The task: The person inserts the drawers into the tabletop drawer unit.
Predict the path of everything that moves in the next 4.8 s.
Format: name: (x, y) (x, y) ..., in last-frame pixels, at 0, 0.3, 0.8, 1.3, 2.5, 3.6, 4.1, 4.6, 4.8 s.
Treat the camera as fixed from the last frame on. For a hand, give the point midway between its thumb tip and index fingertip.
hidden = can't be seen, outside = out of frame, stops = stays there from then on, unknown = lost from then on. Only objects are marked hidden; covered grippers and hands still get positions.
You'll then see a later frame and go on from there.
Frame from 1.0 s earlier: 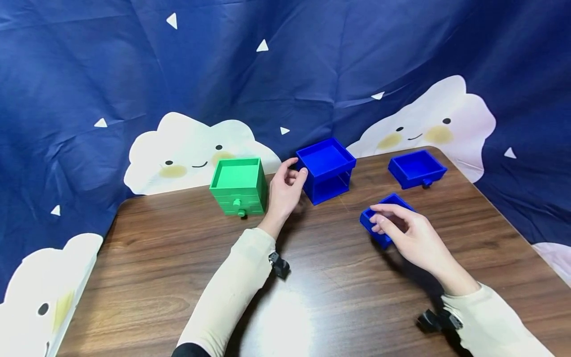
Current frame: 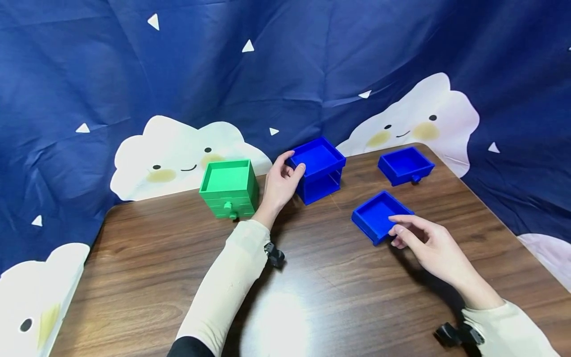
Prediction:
right hand: (399, 224) (407, 226) (411, 231) (409, 233) (401, 235) (400, 233) (397, 230) (392, 229) (391, 229)

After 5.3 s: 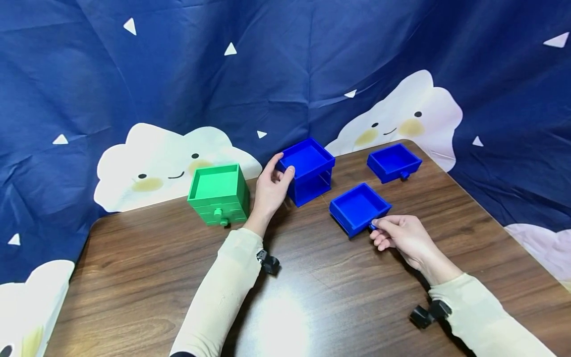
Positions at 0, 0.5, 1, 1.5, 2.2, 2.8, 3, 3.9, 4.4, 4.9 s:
blue plastic drawer with knob: (360, 209) (352, 208) (347, 207) (343, 206) (337, 205) (331, 204) (328, 203) (323, 201) (321, 199) (319, 196)
right hand: (376, 225) (370, 225) (364, 223) (359, 221) (352, 219) (347, 218) (345, 218) (339, 215) (336, 214) (333, 210)

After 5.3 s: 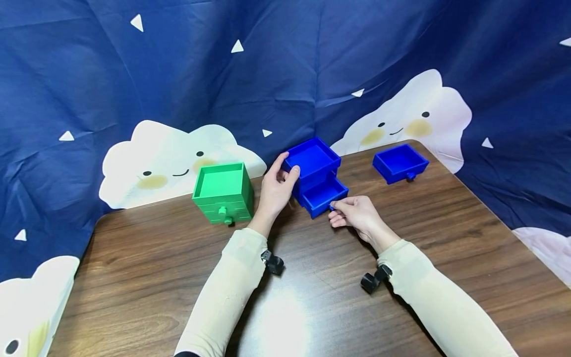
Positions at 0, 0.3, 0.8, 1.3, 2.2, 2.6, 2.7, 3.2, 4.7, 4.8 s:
right hand: (336, 208) (333, 205) (331, 202) (328, 199) (326, 194) (326, 194) (327, 195) (346, 197) (389, 192) (391, 191)

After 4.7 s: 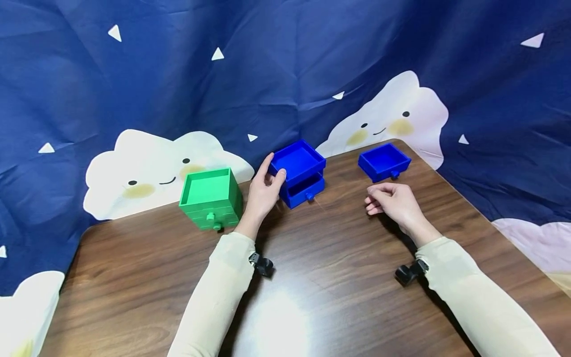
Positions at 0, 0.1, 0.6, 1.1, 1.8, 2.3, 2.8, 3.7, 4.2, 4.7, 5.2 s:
right hand: (374, 190) (376, 189) (388, 183) (395, 180) (401, 174) (403, 172) (398, 174) (398, 172) (396, 174) (394, 177) (393, 178)

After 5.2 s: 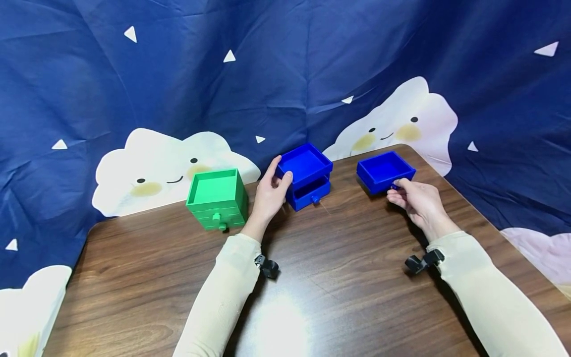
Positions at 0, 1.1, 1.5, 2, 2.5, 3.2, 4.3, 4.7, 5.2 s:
blue plastic drawer with knob: (385, 173) (381, 179) (375, 183) (368, 187) (360, 191) (348, 195) (335, 196) (330, 197) (326, 198)
right hand: (400, 183) (396, 191) (392, 195) (385, 198) (377, 202) (366, 208) (351, 210) (346, 210) (341, 210)

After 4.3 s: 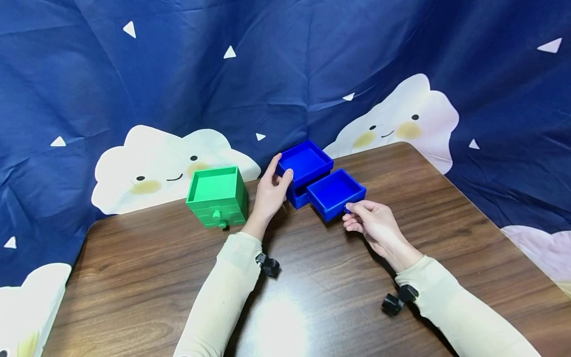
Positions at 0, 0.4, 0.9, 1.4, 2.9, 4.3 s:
blue plastic drawer with knob: (335, 194) (330, 195) (327, 196) (324, 195) (320, 190) hidden
right hand: (352, 208) (347, 208) (342, 208) (340, 208) (335, 202) unknown

